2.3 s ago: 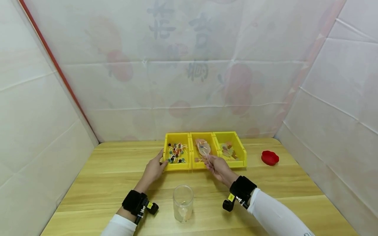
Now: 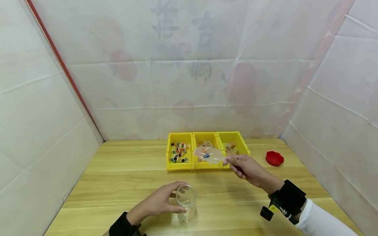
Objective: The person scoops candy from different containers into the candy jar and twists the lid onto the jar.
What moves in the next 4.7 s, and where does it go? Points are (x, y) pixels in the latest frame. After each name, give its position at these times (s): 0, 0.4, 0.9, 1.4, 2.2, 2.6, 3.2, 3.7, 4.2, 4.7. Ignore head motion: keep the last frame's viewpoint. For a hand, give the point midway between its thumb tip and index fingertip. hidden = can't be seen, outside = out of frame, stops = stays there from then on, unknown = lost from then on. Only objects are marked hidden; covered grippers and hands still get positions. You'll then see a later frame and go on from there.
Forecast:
translucent plastic candy scoop: (210, 155) (209, 164) (208, 175) (207, 182) (205, 185) (207, 186) (211, 175) (214, 168) (214, 163) (212, 160)
left hand: (190, 200) (190, 200) (190, 201) (189, 201) (190, 201) (190, 201) (184, 187) (175, 169) (170, 159) (170, 155)
right hand: (229, 162) (231, 169) (232, 178) (230, 183) (226, 184) (230, 184) (233, 178) (230, 174) (223, 169) (219, 162)

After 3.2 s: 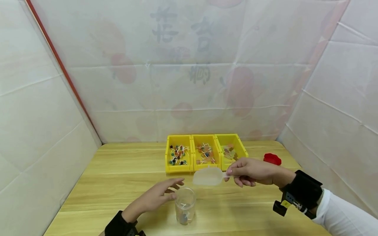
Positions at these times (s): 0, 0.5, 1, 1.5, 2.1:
translucent plastic candy scoop: (210, 176) (213, 170) (213, 165) (211, 162) (208, 160)
left hand: (183, 189) (174, 171) (169, 161) (168, 157) (170, 157)
right hand: (232, 180) (229, 176) (222, 171) (217, 164) (216, 160)

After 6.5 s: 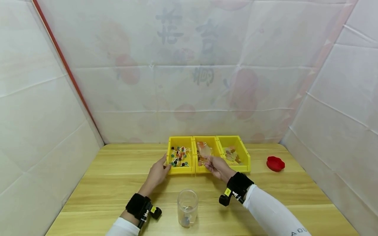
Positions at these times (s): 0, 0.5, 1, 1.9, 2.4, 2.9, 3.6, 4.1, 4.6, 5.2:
translucent plastic candy scoop: hidden (206, 150) (207, 151) (209, 150) (210, 150) (210, 152) (209, 162) (208, 171) (208, 182) (208, 193)

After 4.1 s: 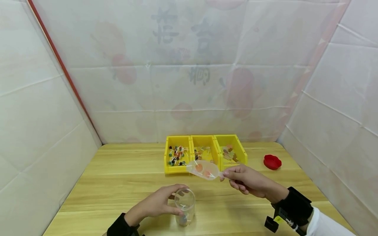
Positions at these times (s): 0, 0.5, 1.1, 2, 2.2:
translucent plastic candy scoop: (205, 170) (205, 181) (205, 191) (206, 192) (208, 189)
right hand: (227, 179) (229, 187) (229, 193) (228, 193) (231, 192)

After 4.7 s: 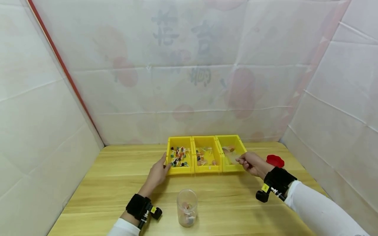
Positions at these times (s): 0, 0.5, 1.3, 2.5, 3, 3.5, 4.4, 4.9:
translucent plastic candy scoop: (232, 157) (233, 155) (229, 152) (234, 149) (235, 148) (235, 146) (232, 146) (231, 147)
left hand: (170, 160) (169, 159) (170, 160) (169, 160) (169, 160) (169, 160) (171, 166) (184, 183)

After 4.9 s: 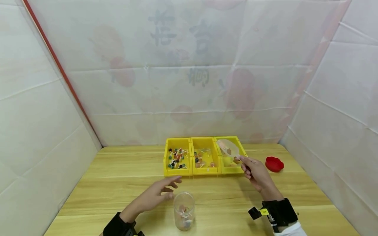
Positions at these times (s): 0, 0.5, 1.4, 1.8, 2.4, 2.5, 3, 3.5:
translucent plastic candy scoop: (229, 149) (225, 154) (215, 169) (210, 179) (206, 189) (206, 189) (206, 190) (205, 187)
left hand: (181, 186) (186, 205) (189, 209) (189, 209) (189, 207) (189, 207) (190, 208) (188, 205)
right hand: (242, 160) (241, 163) (237, 175) (233, 182) (228, 189) stops

